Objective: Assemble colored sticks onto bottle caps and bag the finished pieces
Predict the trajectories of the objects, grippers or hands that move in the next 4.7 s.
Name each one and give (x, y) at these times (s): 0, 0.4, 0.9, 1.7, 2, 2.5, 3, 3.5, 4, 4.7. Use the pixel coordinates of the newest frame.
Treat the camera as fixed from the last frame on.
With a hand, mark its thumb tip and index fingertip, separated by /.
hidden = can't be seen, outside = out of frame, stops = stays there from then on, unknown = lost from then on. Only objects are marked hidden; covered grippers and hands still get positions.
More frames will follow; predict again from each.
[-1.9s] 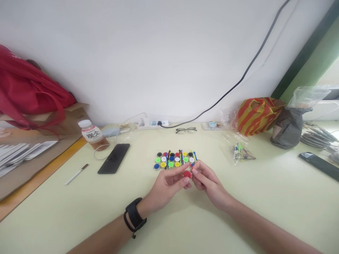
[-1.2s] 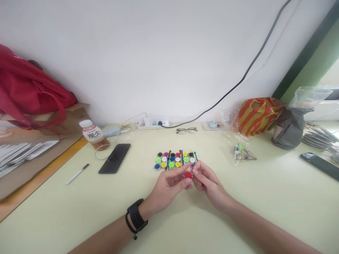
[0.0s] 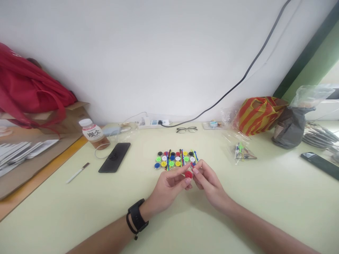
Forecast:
red round cap: (189, 175) (189, 176) (189, 177) (187, 175) (188, 176) (189, 178) (184, 169) stops
red plastic stick: (192, 168) (192, 168) (193, 169) (195, 170) (195, 171) (192, 175) (190, 165) (187, 171) (185, 175) (188, 176)
left hand: (191, 181)/(193, 165) (192, 183)/(194, 166) (192, 183)/(193, 166) (189, 177)/(195, 169) (189, 177)/(195, 171) (192, 181)/(197, 175) (188, 176)/(188, 166) (189, 177)/(192, 169) (188, 177)/(190, 174) (186, 174)/(183, 168)
right hand: (195, 168)/(197, 178) (195, 171)/(195, 179) (195, 173)/(194, 178) (196, 171)/(194, 176) (196, 173)/(195, 177) (198, 174)/(196, 178) (198, 165)/(195, 168) (192, 175)/(188, 173) (191, 173)/(189, 170) (197, 169)/(191, 161)

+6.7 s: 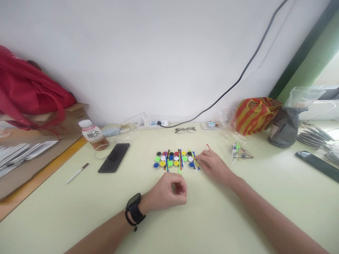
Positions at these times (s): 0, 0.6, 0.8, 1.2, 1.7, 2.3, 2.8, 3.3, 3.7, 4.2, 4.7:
blue round cap: (192, 165) (192, 165) (192, 165) (192, 165) (192, 165) (192, 165) (192, 167) (192, 167) (183, 168) (183, 167) (184, 170)
blue plastic stick: (197, 160) (203, 163) (205, 161) (204, 160) (202, 160) (198, 157) (199, 167) (197, 165) (192, 168) stops
left hand: (182, 199)/(183, 198) (185, 193)/(185, 192) (188, 192)/(186, 191) (183, 186)/(181, 185) (180, 178)/(175, 176) (183, 183)/(182, 187) (177, 190)/(180, 191) (185, 176)/(186, 170) (185, 172)/(185, 166) (185, 172)/(185, 164) (186, 176)/(186, 167)
right hand: (201, 162)/(197, 162) (207, 159)/(205, 162) (209, 157)/(208, 161) (210, 158)/(207, 160) (208, 160)/(206, 162) (206, 159)/(205, 162) (197, 169)/(192, 167) (196, 169)/(194, 169) (193, 173)/(184, 168) (194, 166)/(193, 169) (189, 173)/(189, 172)

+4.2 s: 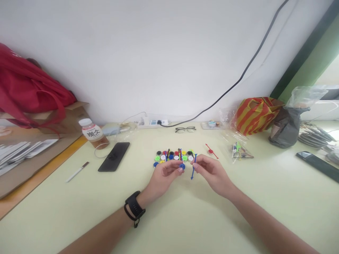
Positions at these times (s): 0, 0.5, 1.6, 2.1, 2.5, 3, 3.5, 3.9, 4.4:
blue round cap: (182, 167) (183, 170) (182, 174) (185, 170) (184, 168) (185, 170) (181, 165) (184, 168) (184, 169)
blue plastic stick: (194, 167) (192, 168) (182, 176) (187, 170) (184, 166) (184, 169) (183, 167) (185, 168) (186, 170)
left hand: (184, 171)/(184, 164) (186, 176)/(186, 166) (185, 178)/(186, 175) (185, 173)/(183, 167) (184, 172)/(182, 166) (185, 173)/(182, 168) (182, 169)/(179, 165) (184, 172)/(181, 166) (183, 172)/(182, 166)
right hand: (193, 165)/(193, 169) (188, 172)/(188, 171) (188, 173)/(188, 172) (192, 165)/(188, 161) (197, 161)/(196, 177) (188, 172)/(186, 165) (193, 164)/(197, 175) (189, 171)/(186, 161) (192, 173)/(194, 149)

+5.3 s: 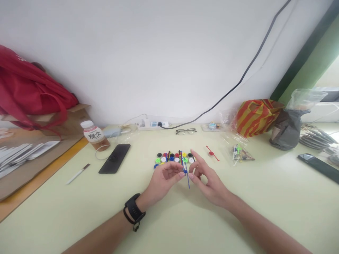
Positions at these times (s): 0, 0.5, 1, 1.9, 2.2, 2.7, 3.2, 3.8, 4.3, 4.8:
blue round cap: (185, 171) (186, 173) (186, 173) (206, 154) stops
blue plastic stick: (187, 173) (187, 173) (190, 176) (208, 155) (203, 153) stops
green round cap: (186, 160) (186, 160) (186, 160) (186, 160) (186, 160) (186, 160) (186, 160) (186, 160) (187, 162) (191, 168)
green plastic stick: (196, 158) (196, 158) (196, 158) (196, 158) (196, 158) (201, 157) (195, 161) (195, 162) (196, 164) (198, 167)
left hand: (185, 175)/(183, 169) (185, 176)/(183, 170) (186, 177)/(184, 170) (183, 172)/(183, 177) (184, 175)/(182, 179) (185, 181)/(184, 185) (186, 183)/(185, 186) (186, 184)/(186, 187) (186, 183)/(185, 186) (183, 179)/(185, 178)
right hand: (192, 175)/(186, 165) (190, 174)/(190, 177) (188, 175)/(191, 182) (208, 157)/(209, 157) (202, 163)/(204, 164) (205, 160)/(205, 163) (204, 166)/(201, 168) (204, 167)/(203, 172) (205, 166)/(204, 171) (207, 168)/(210, 172)

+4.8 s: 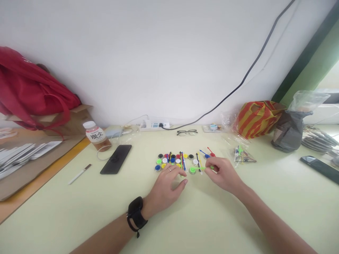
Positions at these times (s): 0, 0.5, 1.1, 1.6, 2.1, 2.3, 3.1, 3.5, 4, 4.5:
green round cap: (193, 170) (187, 187) (185, 176) (185, 176) (186, 175) (185, 175) (185, 178) (189, 177) (186, 171) (186, 172)
green plastic stick: (201, 169) (196, 182) (181, 180) (189, 175) (185, 179) (185, 178) (185, 180) (188, 180) (188, 176) (188, 178)
left hand: (185, 181)/(186, 179) (189, 192)/(189, 187) (190, 182)/(191, 175) (188, 181)/(189, 173) (188, 181)/(184, 175) (188, 181)/(184, 166) (190, 183)/(186, 176) (190, 179)/(192, 177) (186, 173)/(185, 168) (186, 175)/(184, 169)
right hand: (209, 170)/(212, 174) (207, 176)/(208, 180) (193, 177)/(191, 181) (194, 171)/(192, 166) (187, 183)/(184, 171) (188, 181)/(184, 171) (191, 174)/(190, 169) (193, 170)/(191, 165) (198, 169)/(195, 152) (192, 173)/(197, 180)

